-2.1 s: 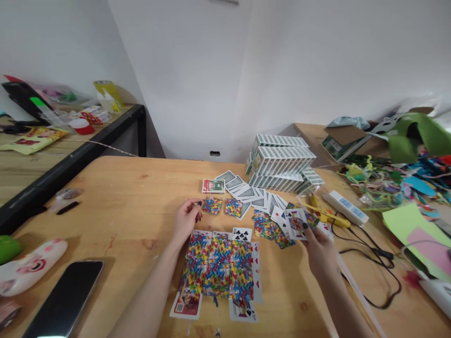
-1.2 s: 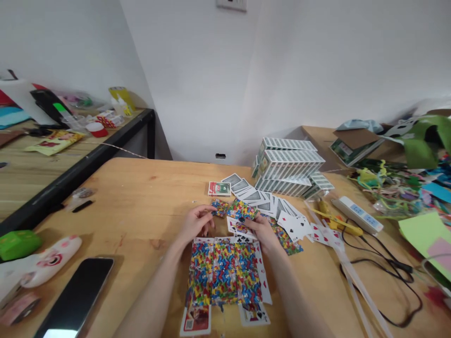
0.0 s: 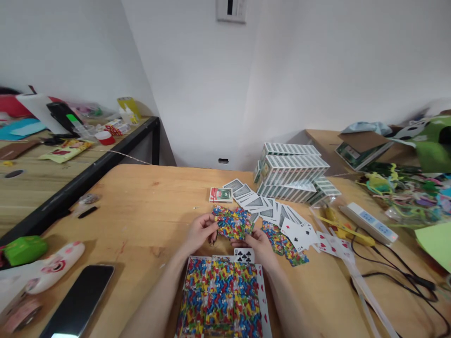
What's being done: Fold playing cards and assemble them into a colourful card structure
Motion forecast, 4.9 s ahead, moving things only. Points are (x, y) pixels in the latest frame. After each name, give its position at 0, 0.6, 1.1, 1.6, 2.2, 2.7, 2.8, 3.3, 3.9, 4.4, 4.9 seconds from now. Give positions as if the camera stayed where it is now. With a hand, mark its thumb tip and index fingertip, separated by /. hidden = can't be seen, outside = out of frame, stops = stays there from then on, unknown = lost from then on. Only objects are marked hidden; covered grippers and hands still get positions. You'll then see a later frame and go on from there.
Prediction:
left hand: (221, 224)/(217, 227) (220, 222)/(220, 225) (224, 227)/(221, 210) (224, 226)/(225, 224) (224, 229)/(219, 237) (221, 221)/(219, 227) (220, 221)/(219, 225) (220, 221)/(216, 229) (221, 220)/(216, 230) stops
right hand: (243, 233)/(240, 232) (242, 232)/(238, 230) (244, 229)/(241, 217) (241, 227)/(241, 233) (245, 223)/(245, 232) (242, 226)/(239, 232) (242, 226)/(239, 232) (240, 227)/(239, 233) (240, 227)/(241, 234) (240, 229)/(239, 235) (240, 229)/(246, 240)

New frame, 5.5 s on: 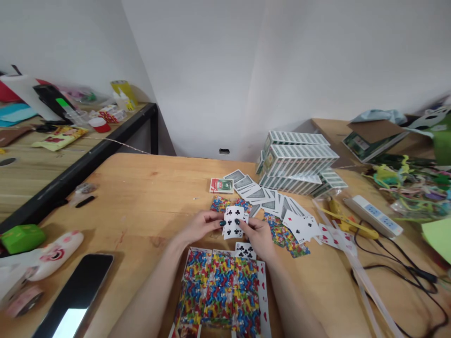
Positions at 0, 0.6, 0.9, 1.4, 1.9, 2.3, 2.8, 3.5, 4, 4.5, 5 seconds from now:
left hand: (225, 225)/(229, 221) (228, 222)/(224, 226) (227, 221)/(224, 225) (226, 223)/(218, 229) (225, 219)/(216, 228) (226, 218)/(221, 226) (225, 219)/(219, 227) (226, 219)/(218, 228) (224, 219)/(220, 229) (226, 223)/(224, 229) (227, 222)/(220, 230)
right hand: (240, 222)/(249, 235) (239, 223)/(249, 235) (238, 224)/(247, 237) (234, 232)/(237, 239) (233, 233)/(234, 236) (236, 224)/(242, 234) (235, 224)/(241, 233) stops

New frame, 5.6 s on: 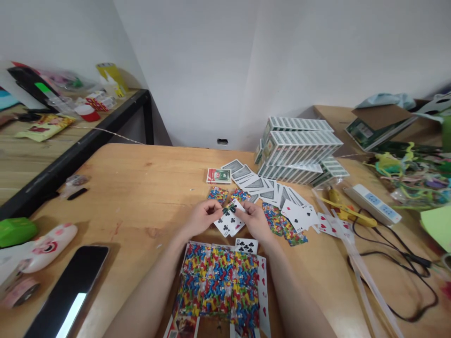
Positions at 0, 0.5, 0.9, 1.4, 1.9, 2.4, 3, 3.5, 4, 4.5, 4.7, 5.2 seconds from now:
pair of playing cards with colourful backs (six of clubs on top): (230, 220) (227, 222) (225, 223) (224, 228) (223, 226) (221, 222) (222, 225) (223, 227) (223, 228) (223, 222) (224, 223) (222, 227)
left hand: (224, 212)/(219, 217) (224, 214)/(222, 213) (224, 213)/(223, 213) (223, 214)/(221, 215) (222, 214)/(221, 215) (218, 204)/(221, 209) (223, 215)/(225, 213) (220, 217)/(226, 214) (215, 222)/(226, 213) (219, 212)/(223, 209) (224, 213)/(223, 214) (222, 211)/(222, 213)
right hand: (234, 210)/(235, 212) (233, 212)/(232, 209) (231, 214)/(230, 214) (234, 219)/(231, 217) (237, 221)/(229, 216) (232, 216)/(230, 214) (231, 217)/(231, 217) (232, 218)/(232, 218) (232, 218)/(232, 218) (233, 214)/(233, 214) (231, 215)/(233, 217) (233, 217)/(230, 217)

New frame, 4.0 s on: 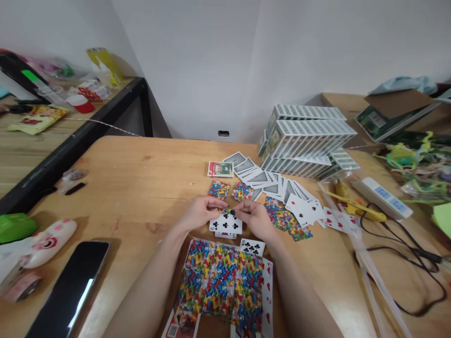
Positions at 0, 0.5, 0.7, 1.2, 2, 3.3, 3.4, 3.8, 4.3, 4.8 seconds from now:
left hand: (217, 217)/(229, 208) (221, 207)/(225, 204) (226, 208)/(225, 209) (224, 206)/(224, 207) (225, 208)/(225, 208) (217, 216)/(229, 205) (217, 217)/(228, 204) (215, 210)/(226, 205) (226, 209)/(223, 218) (224, 206)/(220, 214)

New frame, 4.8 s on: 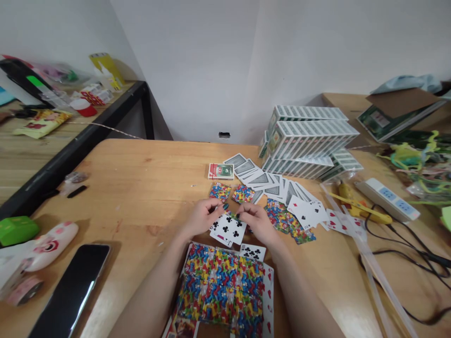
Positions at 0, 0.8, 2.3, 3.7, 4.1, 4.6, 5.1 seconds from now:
pair of playing cards with colourful backs (six of clubs on top): (228, 229) (226, 225) (231, 204) (230, 204) (231, 200) (229, 204) (231, 207)
left hand: (225, 208)/(221, 217) (224, 205)/(220, 212) (225, 204)/(227, 204) (223, 204)/(227, 202) (221, 202)/(224, 195) (221, 202)/(224, 195) (222, 205)/(223, 203)
right hand: (241, 217)/(240, 219) (237, 210)/(233, 213) (241, 205)/(243, 209) (238, 211)/(238, 215) (240, 207)/(244, 220) (235, 214)/(237, 225) (240, 210)/(246, 223)

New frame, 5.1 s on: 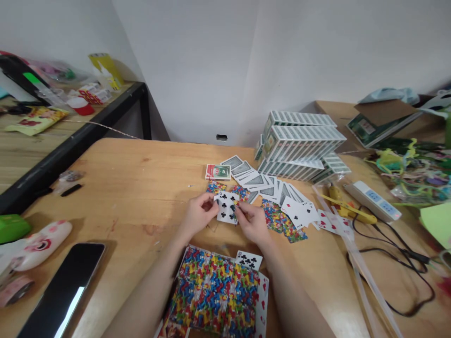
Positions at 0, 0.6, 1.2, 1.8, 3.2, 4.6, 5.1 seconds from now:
right hand: (235, 209)/(241, 222) (234, 211)/(232, 221) (236, 207)/(229, 203) (229, 213)/(223, 207) (235, 206)/(235, 216) (226, 212)/(228, 221) (236, 206)/(238, 215)

